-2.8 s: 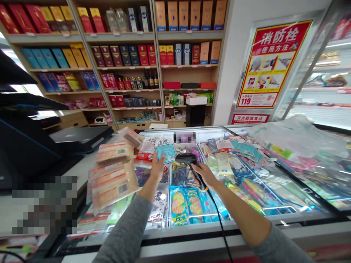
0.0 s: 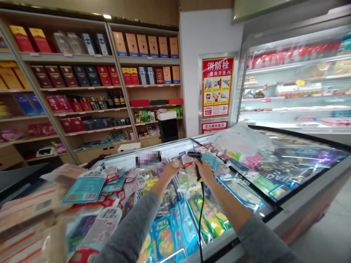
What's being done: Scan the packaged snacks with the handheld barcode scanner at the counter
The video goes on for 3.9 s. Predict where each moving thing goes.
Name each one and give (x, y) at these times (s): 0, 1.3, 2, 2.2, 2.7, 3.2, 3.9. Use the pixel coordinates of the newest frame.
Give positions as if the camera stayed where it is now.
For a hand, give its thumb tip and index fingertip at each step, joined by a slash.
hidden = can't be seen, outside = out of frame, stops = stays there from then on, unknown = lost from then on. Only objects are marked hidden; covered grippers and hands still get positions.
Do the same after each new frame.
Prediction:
black handheld barcode scanner: (196, 159) (168, 169) (151, 187) (152, 186) (152, 189) (152, 190) (101, 211)
red and white snack pouch: (185, 160) (138, 183) (118, 179) (127, 177) (127, 179) (127, 180) (40, 235)
right hand: (192, 158)/(196, 165) (164, 168)/(169, 176) (151, 189)/(155, 195) (150, 191)/(156, 196) (149, 192)/(155, 196) (150, 192)/(154, 196) (94, 218)/(108, 222)

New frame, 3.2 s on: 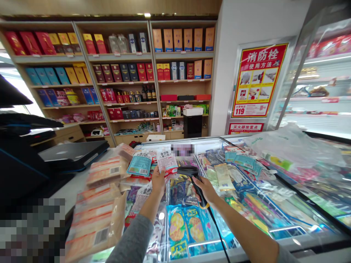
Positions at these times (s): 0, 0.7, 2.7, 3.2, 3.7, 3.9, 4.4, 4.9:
black handheld barcode scanner: (191, 175) (156, 182) (253, 157) (195, 165) (193, 175) (193, 176) (194, 175) (197, 171)
red and white snack pouch: (167, 162) (116, 187) (130, 188) stops
blue and white snack pouch: (241, 160) (241, 160) (222, 155) (172, 164) (171, 163) stops
left hand: (167, 166)/(164, 163) (106, 181)/(106, 174) (221, 153)/(219, 153) (175, 169)/(169, 164) (172, 168)/(169, 164) (172, 168)/(169, 164) (173, 168)/(169, 164) (169, 164)/(167, 161)
right hand: (192, 176)/(191, 181) (155, 184)/(160, 192) (250, 154)/(251, 163) (194, 167)/(197, 175) (194, 179)/(196, 185) (194, 179)/(195, 186) (195, 178)/(197, 185) (198, 175)/(198, 180)

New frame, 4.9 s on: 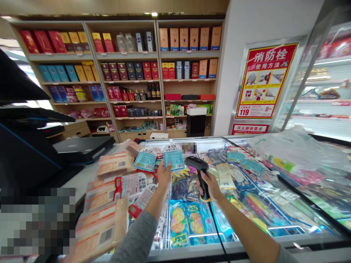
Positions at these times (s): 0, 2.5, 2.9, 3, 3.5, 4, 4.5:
black handheld barcode scanner: (199, 168) (239, 162) (191, 167) (190, 171) (188, 177) stops
blue and white snack pouch: (174, 158) (118, 195) stops
blue and white snack pouch: (254, 167) (208, 163) (167, 162) stops
left hand: (172, 161)/(170, 158) (202, 161)/(197, 161) (162, 164)/(160, 163) (163, 164)/(160, 163) stops
right hand: (200, 172)/(200, 177) (231, 161)/(231, 170) (191, 168)/(193, 176) (190, 173)/(191, 180) (190, 181)/(192, 187) stops

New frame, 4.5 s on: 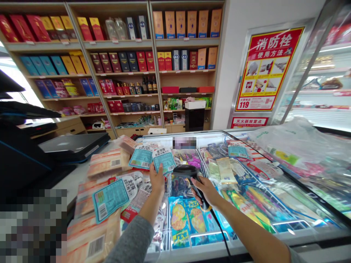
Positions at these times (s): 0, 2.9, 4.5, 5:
black handheld barcode scanner: (189, 175) (182, 173) (292, 166) (301, 168)
blue and white snack pouch: (164, 161) hidden (136, 215) (136, 215)
red and white snack pouch: (265, 170) (265, 170) (265, 170) (234, 165)
right hand: (191, 178)/(192, 185) (181, 178)/(184, 182) (291, 163)/(286, 173) (300, 165)/(294, 174)

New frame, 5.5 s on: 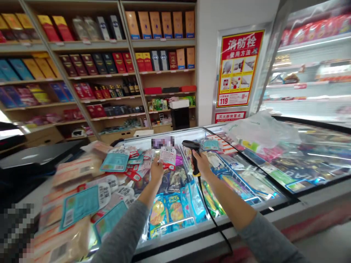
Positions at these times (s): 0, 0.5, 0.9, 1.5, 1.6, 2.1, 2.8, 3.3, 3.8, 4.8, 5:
black handheld barcode scanner: (192, 150) (167, 161) (167, 167) (167, 167) (167, 168) (166, 165) (141, 175) (136, 176) (193, 149) (213, 146) (216, 146)
red and white snack pouch: (174, 157) (150, 156) (148, 156) (149, 156) (149, 157) (149, 155) (122, 182) (129, 189) (116, 193) stops
blue and white snack pouch: (210, 145) (210, 145) (210, 145) (210, 145) (210, 145) (210, 145) (210, 145) (210, 145) (210, 145) (205, 141) (185, 146)
right hand: (191, 149)/(193, 156) (166, 162)/(170, 169) (167, 169)/(170, 175) (167, 169)/(169, 175) (167, 169)/(169, 175) (165, 168)/(170, 175) (137, 177)/(144, 184) (133, 178)/(140, 184) (190, 150)/(193, 157) unknown

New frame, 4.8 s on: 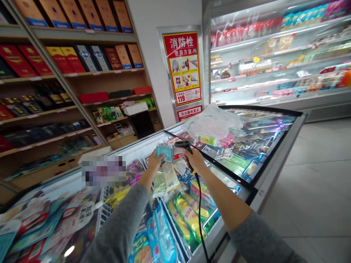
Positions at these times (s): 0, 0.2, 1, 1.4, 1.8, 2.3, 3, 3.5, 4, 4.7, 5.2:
black handheld barcode scanner: (171, 160) (176, 157) (87, 238) (76, 252) (82, 247) (85, 240) (127, 192) (187, 149) (187, 145) (98, 212) (101, 228)
blue and white snack pouch: (164, 153) (137, 170) (48, 223) (45, 228) (40, 231) (31, 246) outside outside stops
red and white snack pouch: hidden (177, 151) (177, 151) (177, 151) (177, 151) (177, 151) (177, 151) (177, 151) (176, 152) (70, 216) (71, 216)
left hand: (164, 153)/(161, 153) (133, 172)/(133, 171) (51, 230)/(55, 219) (48, 234)/(52, 225) (47, 235)/(47, 229) (17, 253)/(27, 233) (64, 236)/(79, 225) (169, 158)/(166, 156) (177, 155)/(174, 153) (68, 223)/(64, 215) (66, 227)/(68, 216)

